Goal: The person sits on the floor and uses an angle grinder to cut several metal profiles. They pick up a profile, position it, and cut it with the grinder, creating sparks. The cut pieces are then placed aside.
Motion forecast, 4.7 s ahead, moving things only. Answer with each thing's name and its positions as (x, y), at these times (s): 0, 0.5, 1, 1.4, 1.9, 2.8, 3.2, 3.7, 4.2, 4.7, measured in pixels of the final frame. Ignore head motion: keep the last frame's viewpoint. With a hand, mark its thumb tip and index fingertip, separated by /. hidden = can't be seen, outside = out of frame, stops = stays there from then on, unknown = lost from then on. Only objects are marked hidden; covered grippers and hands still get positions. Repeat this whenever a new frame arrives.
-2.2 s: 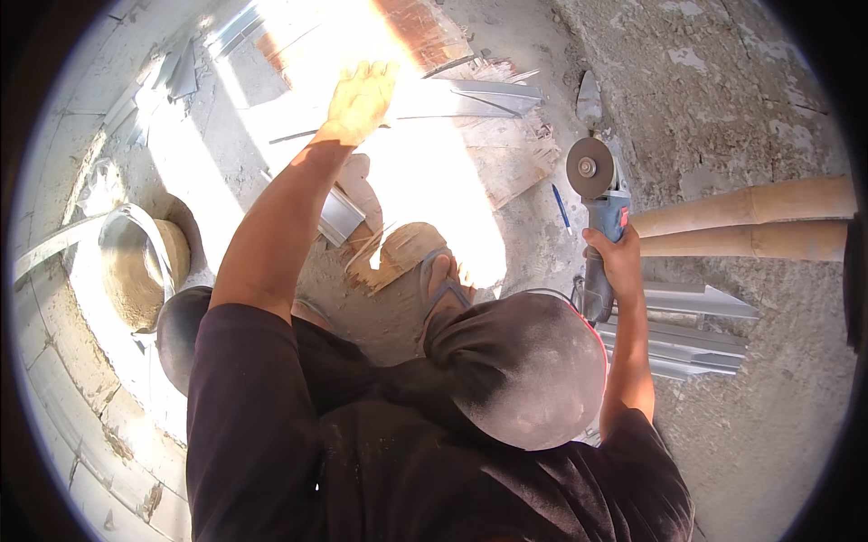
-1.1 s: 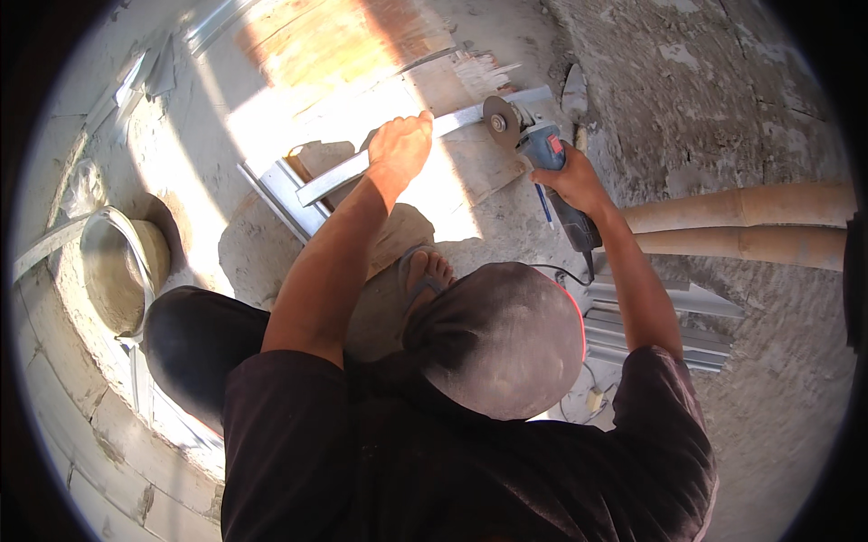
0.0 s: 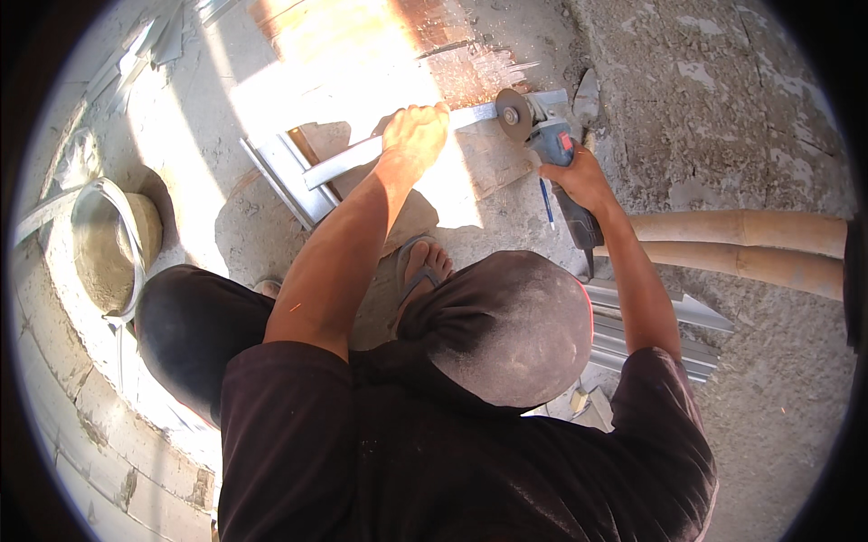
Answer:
angle grinder: (557, 153) (556, 151) (563, 185) (558, 184) (557, 175) (580, 226) (578, 221) (565, 248) (525, 221) (521, 219)
long metal profile with tapered end: (427, 127) (426, 128) (425, 146) (424, 147) (423, 145) (416, 101) (415, 75) (421, 158) stops
left hand: (433, 123)/(432, 117) (432, 126)/(431, 118) (436, 147)/(433, 122) (435, 149)/(432, 134) (435, 150)/(432, 133) (421, 126)/(416, 114) (407, 96)/(418, 55) (409, 162)/(429, 136) stops
right hand: (542, 167)/(552, 148) (540, 164)/(550, 146) (549, 199)/(560, 181) (542, 198)/(552, 180) (540, 190)/(552, 174) (611, 218)/(567, 216) (604, 222)/(569, 209) (549, 250)/(572, 247) (512, 236)/(541, 220) (510, 237)/(536, 218)

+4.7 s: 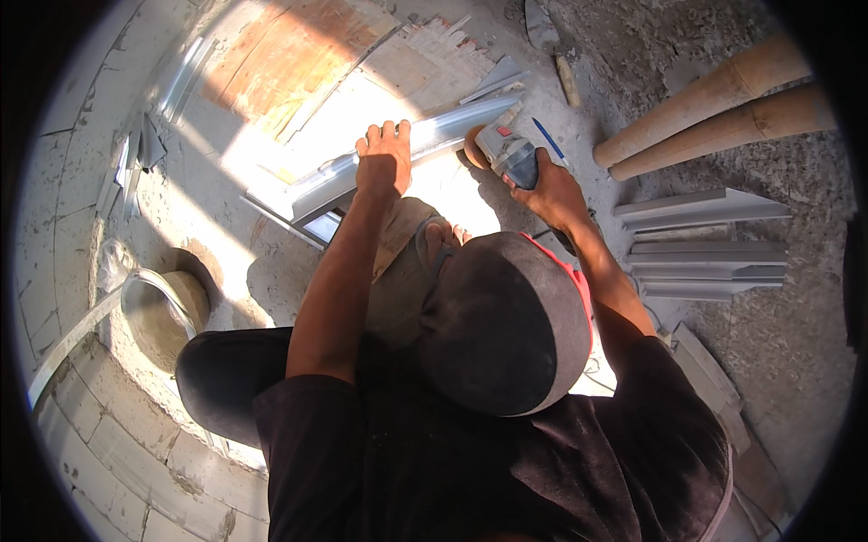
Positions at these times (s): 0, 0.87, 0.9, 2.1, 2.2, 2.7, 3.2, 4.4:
angle grinder: (521, 167) (559, 148) (558, 148) (565, 137) (564, 135) (563, 147) (528, 155) (534, 149)
long metal profile with tapered end: (404, 146) (405, 142) (405, 142) (402, 145) (403, 144) (403, 143) (404, 140) (392, 120)
left hand: (396, 156)/(402, 129) (395, 161)/(402, 128) (395, 161)/(402, 128) (396, 159)/(401, 131) (396, 157)/(401, 131) (396, 161)/(402, 132) (399, 161)/(402, 130) (393, 124)/(364, 107)
right hand: (515, 189)/(537, 161) (540, 155)/(566, 141) (541, 154)/(567, 140) (552, 147)/(570, 129) (551, 146)/(569, 129) (549, 158)/(572, 142) (516, 172)/(541, 150) (515, 148)/(542, 143)

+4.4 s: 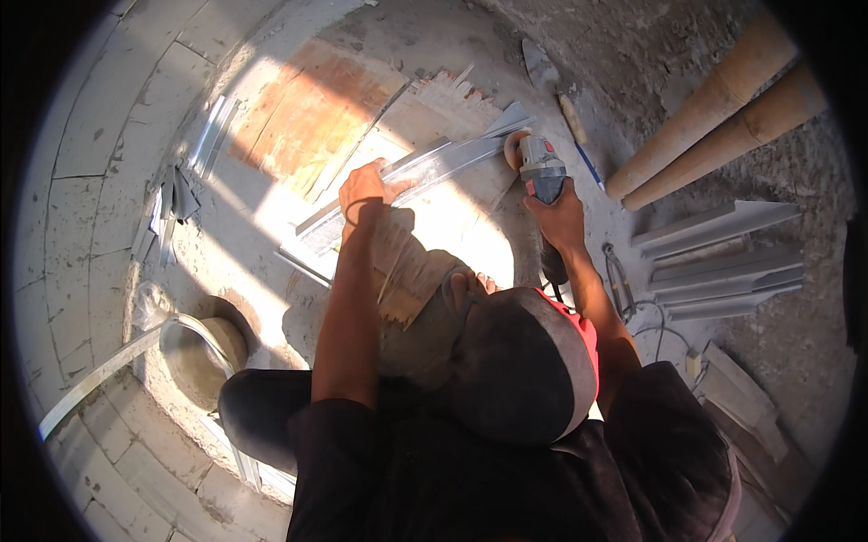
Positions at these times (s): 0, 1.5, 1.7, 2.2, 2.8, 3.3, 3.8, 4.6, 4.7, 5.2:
angle grinder: (547, 190) (620, 233) (577, 235) (516, 226) (477, 193) stops
long metal profile with tapered end: (410, 176) (374, 96) (220, 55) (135, 177) (148, 186) (160, 170) (133, 202) (64, 209) (92, 127) (330, 57)
small triangular metal offcut: (507, 121) (507, 121) (507, 121) (507, 121) (507, 121) (507, 121) (486, 129) hidden hidden hidden
left hand: (411, 180)/(383, 164) (370, 141)/(336, 97) (253, 47)/(183, 57) (142, 149)/(121, 164) (151, 166)/(129, 179) (170, 150)/(146, 167) (127, 179)/(105, 217) (70, 184)/(59, 213) (138, 126)/(98, 151) (403, 116)/(337, 86)
right hand: (527, 193)/(552, 184) (641, 230)/(600, 205) (565, 242)/(559, 249) (510, 252)/(509, 222) (490, 214)/(493, 183) (496, 212)/(505, 184) (508, 122)/(506, 111) (177, 129)/(175, 70) (218, 152)/(226, 84) (384, 183)/(417, 139)

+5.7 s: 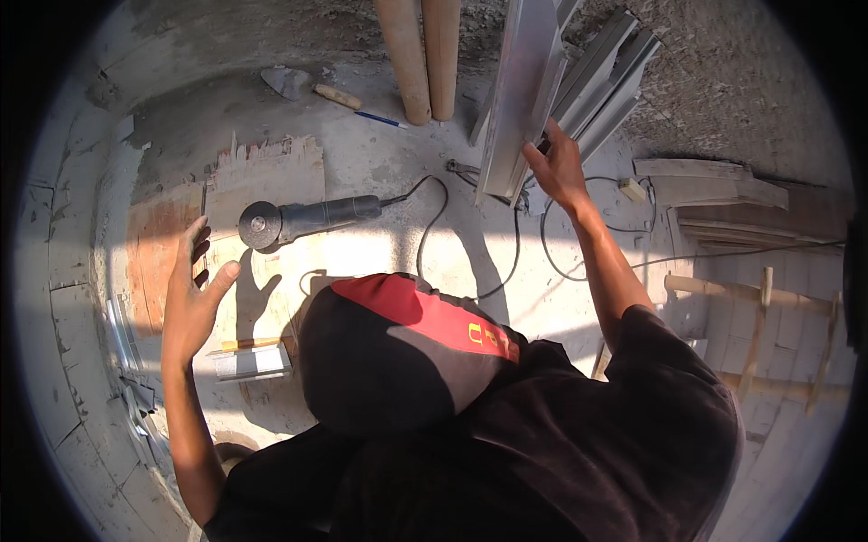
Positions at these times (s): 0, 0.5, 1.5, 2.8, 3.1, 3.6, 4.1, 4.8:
long metal profile with tapered end: (526, 88) (617, 122) (536, 71) (550, 63) (546, 78) (546, 69) (542, 75) (511, 91)
left hand: (239, 265)/(205, 220) (236, 269)/(208, 240) (229, 292)/(200, 264) (226, 307)/(196, 285) (226, 302)/(200, 277) (223, 309)/(198, 283) (220, 310)/(194, 285) (199, 328)/(174, 316)
right hand: (526, 147)/(532, 127) (594, 149)/(599, 149) (522, 108)/(538, 107) (529, 85)/(538, 85) (535, 100)/(550, 104) (553, 90)/(558, 86) (543, 95)/(554, 92) (443, 193)/(442, 181)

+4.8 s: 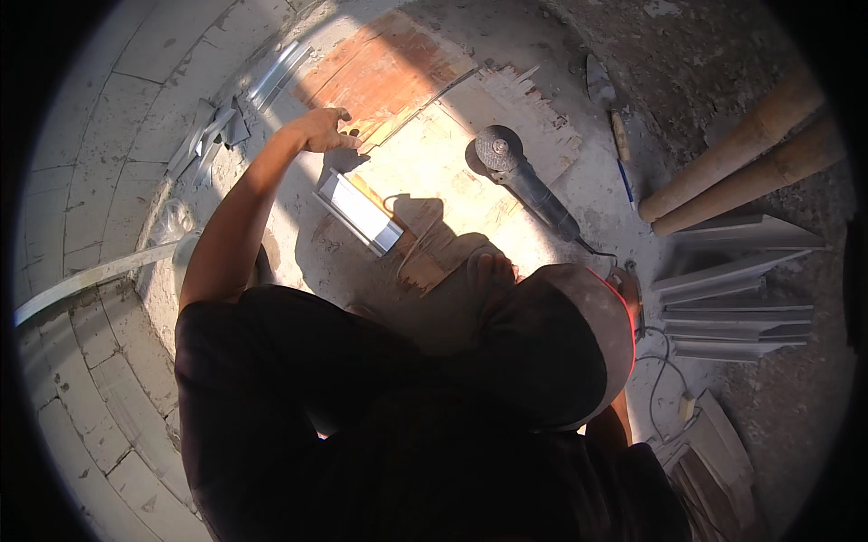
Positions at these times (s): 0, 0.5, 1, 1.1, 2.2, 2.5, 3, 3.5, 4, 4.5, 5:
long metal profile: hidden (228, 389) (228, 389) (228, 389) (225, 389) (234, 389) (176, 438) (89, 246) (388, 25) (366, 76) (368, 86)
short metal profile: (358, 211) (358, 211) (358, 211) (358, 211) (358, 211) (358, 211) (358, 211) (358, 211) (358, 211) (365, 215) (425, 202)
left hand: (358, 146)/(344, 115) (262, 262)/(259, 251) (339, 392)/(304, 399) (343, 385)/(305, 393) (255, 397)/(239, 389) (254, 400)/(218, 373) (158, 438)/(148, 451) unknown
right hand: (613, 277)/(619, 269) (541, 212)/(563, 179) (505, 183)/(515, 158) (505, 181)/(515, 156) (491, 181)/(502, 158) (493, 186)/(507, 164) unknown

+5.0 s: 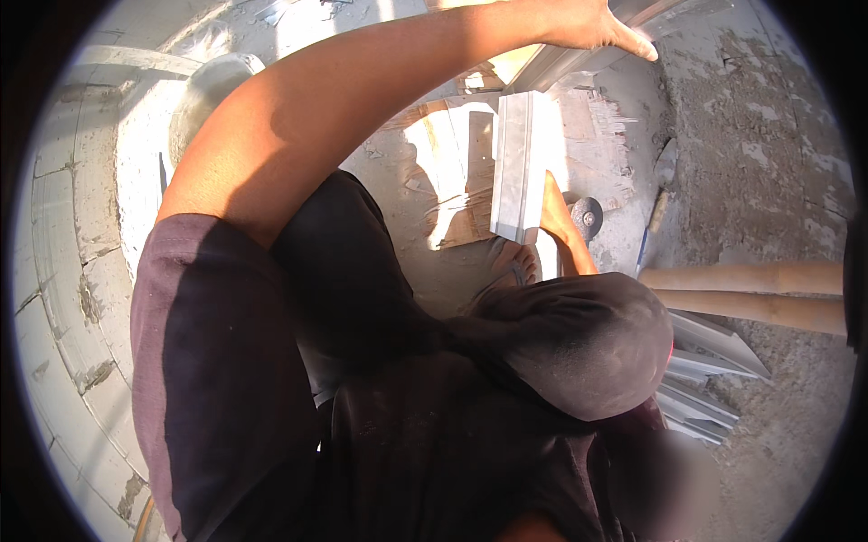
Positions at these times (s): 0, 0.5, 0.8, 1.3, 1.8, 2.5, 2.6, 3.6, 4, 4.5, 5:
long metal profile: (576, 47) (599, 35) (581, 0) (609, 20) (599, 41) (641, 59) (640, 60) (539, 120) (513, 105) (508, 112) (508, 112)
short metal profile: (521, 165) (615, 160) (590, 124) (617, 145) (661, 97) (682, 86) (682, 86) (558, 147) (547, 133) (551, 132) (552, 149)
left hand: (650, 52)/outside (616, 42)/outside (588, 30)/outside (616, 52)/(611, 5) (599, 58)/(619, 14) (640, 115)/(622, 33) (638, 113)/(620, 31) (562, 137)/(549, 128) (539, 115)/(542, 100) (547, 96)/(548, 100) (523, 126)/(530, 88)
right hand: (509, 187)/(505, 182) (594, 162)/(595, 160) (600, 131)/(608, 117) (614, 142)/(621, 137) (650, 96)/(660, 81) (659, 80)/(667, 77) (659, 78)/(667, 76) (646, 225)/(641, 222) (614, 175)/(611, 175) (586, 152)/(584, 161) (582, 176)/(586, 173)

